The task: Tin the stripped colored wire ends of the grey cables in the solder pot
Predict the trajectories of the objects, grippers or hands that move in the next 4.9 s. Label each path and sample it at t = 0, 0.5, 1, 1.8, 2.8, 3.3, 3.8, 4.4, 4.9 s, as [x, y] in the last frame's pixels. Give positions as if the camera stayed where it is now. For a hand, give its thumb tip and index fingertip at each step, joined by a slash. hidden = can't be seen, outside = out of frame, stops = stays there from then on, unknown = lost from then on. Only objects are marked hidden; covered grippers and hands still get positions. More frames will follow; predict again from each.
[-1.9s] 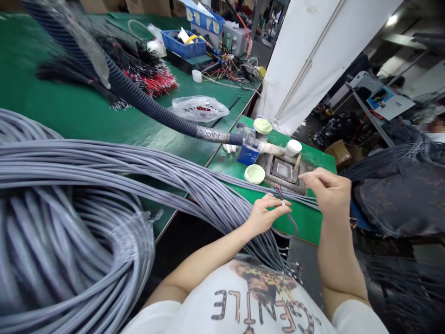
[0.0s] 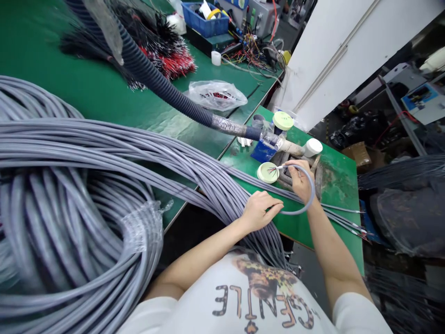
grey cable with colored wire ends: [300, 168] [296, 166] [328, 166] [324, 170] [294, 231] [299, 238] [313, 254] [352, 224] hidden
left hand: [282, 207]/[284, 206] [282, 207]/[285, 206] [281, 206]/[286, 200] [281, 206]/[287, 200] [293, 222]/[296, 225] [301, 230]/[303, 234] [317, 241]/[317, 242] [309, 210]/[308, 207] [304, 238]/[300, 238]
right hand: [292, 168]/[286, 164] [284, 165]/[280, 162] [319, 166]/[315, 163] [317, 168]/[313, 165] [304, 248]/[291, 241] [308, 253]/[297, 246] [319, 266]/[307, 254] [324, 249]/[311, 238] [314, 243]/[303, 232]

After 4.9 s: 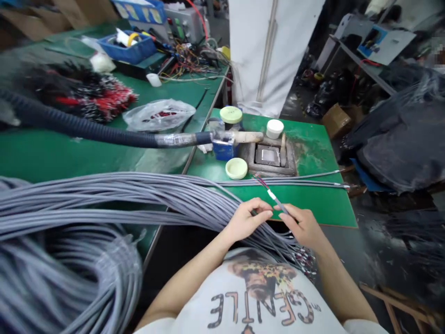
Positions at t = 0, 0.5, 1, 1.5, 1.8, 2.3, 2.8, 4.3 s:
grey cable with colored wire ends: [281, 206] [270, 211] [270, 212] [267, 214] [268, 212] [267, 213] [277, 208] [279, 194]
left hand: [272, 214]/[272, 215] [253, 198]/[251, 201] [253, 195]/[251, 202] [251, 194]/[250, 198] [253, 193]/[252, 195] [254, 194]/[252, 196] [266, 198]/[261, 198] [252, 197]/[257, 195]
right hand: [284, 215]/[275, 209] [273, 221]/[266, 214] [272, 221]/[264, 215] [270, 223]/[260, 217] [270, 222]/[261, 217] [270, 223]/[260, 219] [269, 204]/[265, 191] [245, 155]/[248, 157]

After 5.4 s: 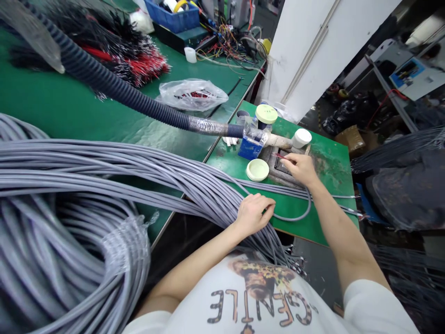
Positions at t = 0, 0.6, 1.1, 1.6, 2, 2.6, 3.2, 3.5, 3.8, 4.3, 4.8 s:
grey cable with colored wire ends: [309, 199] [301, 207] [314, 194] [312, 193] [313, 193] [310, 217] [310, 226] [304, 227] [306, 236] [299, 234] [284, 227]
left hand: [273, 206]/[276, 206] [273, 206]/[275, 206] [273, 206]/[275, 205] [272, 206]/[275, 205] [273, 206]/[275, 205] [289, 201]/[287, 191] [299, 206]/[296, 198] [297, 207]/[303, 199] [305, 219]/[304, 217] [300, 221]/[298, 220] [282, 210]/[285, 207]
right hand: [283, 160]/[282, 164] [264, 164]/[265, 166] [295, 160]/[295, 161] [293, 161]/[294, 161] [295, 160]/[296, 163] [296, 188]/[294, 198] [307, 209]/[306, 187] [300, 212]/[300, 191] [297, 202]/[296, 200] [290, 199]/[292, 203] [296, 203]/[292, 202]

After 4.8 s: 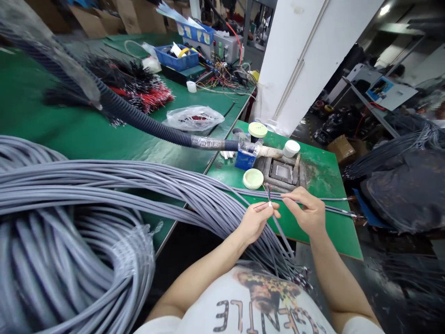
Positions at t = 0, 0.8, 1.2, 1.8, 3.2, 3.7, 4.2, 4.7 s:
grey cable with colored wire ends: [277, 225] [301, 172] [284, 161] [283, 157] [302, 192] [267, 236] [272, 239] [272, 239]
left hand: [274, 208]/[278, 207] [254, 197]/[258, 196] [254, 197]/[259, 197] [254, 197]/[258, 197] [261, 204]/[266, 201] [271, 205]/[279, 213] [273, 212]/[282, 217] [272, 213]/[282, 216]
right hand: [285, 201]/[281, 199] [286, 169]/[280, 168] [266, 161]/[264, 164] [268, 157]/[266, 160] [290, 182]/[285, 175] [277, 239]/[264, 236] [279, 243]/[266, 240] [278, 245]/[266, 242]

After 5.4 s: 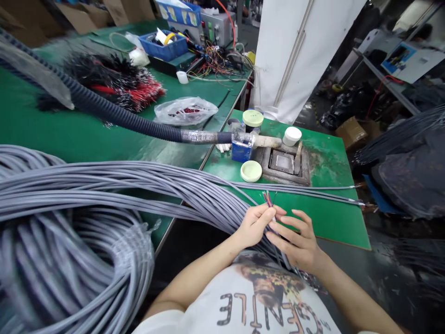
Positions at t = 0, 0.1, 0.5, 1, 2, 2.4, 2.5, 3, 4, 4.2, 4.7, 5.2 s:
left hand: [275, 209]/[284, 213] [276, 209]/[285, 214] [276, 209]/[285, 214] [279, 214]/[291, 214] [269, 205]/[271, 202] [270, 204]/[269, 202] stops
right hand: [281, 243]/[267, 238] [281, 243]/[267, 238] [282, 242]/[268, 238] [285, 231]/[279, 227] [269, 220]/[264, 226] [267, 220]/[263, 227] [266, 220]/[263, 226] [265, 219]/[262, 225] stops

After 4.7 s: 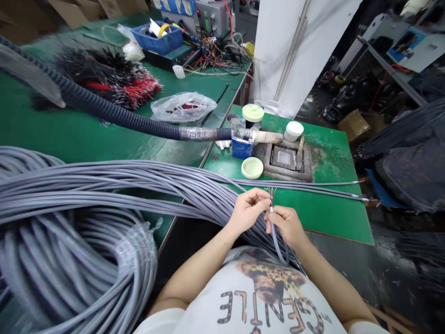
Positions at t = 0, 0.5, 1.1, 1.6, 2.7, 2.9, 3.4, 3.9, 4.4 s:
grey cable with colored wire ends: [273, 231] [273, 231] [273, 232] [273, 232] [284, 221] [280, 212] [278, 185] [283, 180] [307, 178]
left hand: [272, 200]/[269, 201] [273, 200]/[269, 200] [272, 200]/[269, 199] [271, 198]/[268, 200] [271, 202]/[268, 203] [262, 192]/[260, 195] [262, 194]/[263, 191] stops
right hand: [268, 213]/[263, 219] [269, 214]/[263, 220] [268, 214]/[265, 221] [267, 216]/[264, 223] [272, 198]/[276, 207] [269, 188]/[273, 195] [258, 164]/[264, 168] [265, 159]/[271, 164] [292, 155]/[296, 161]

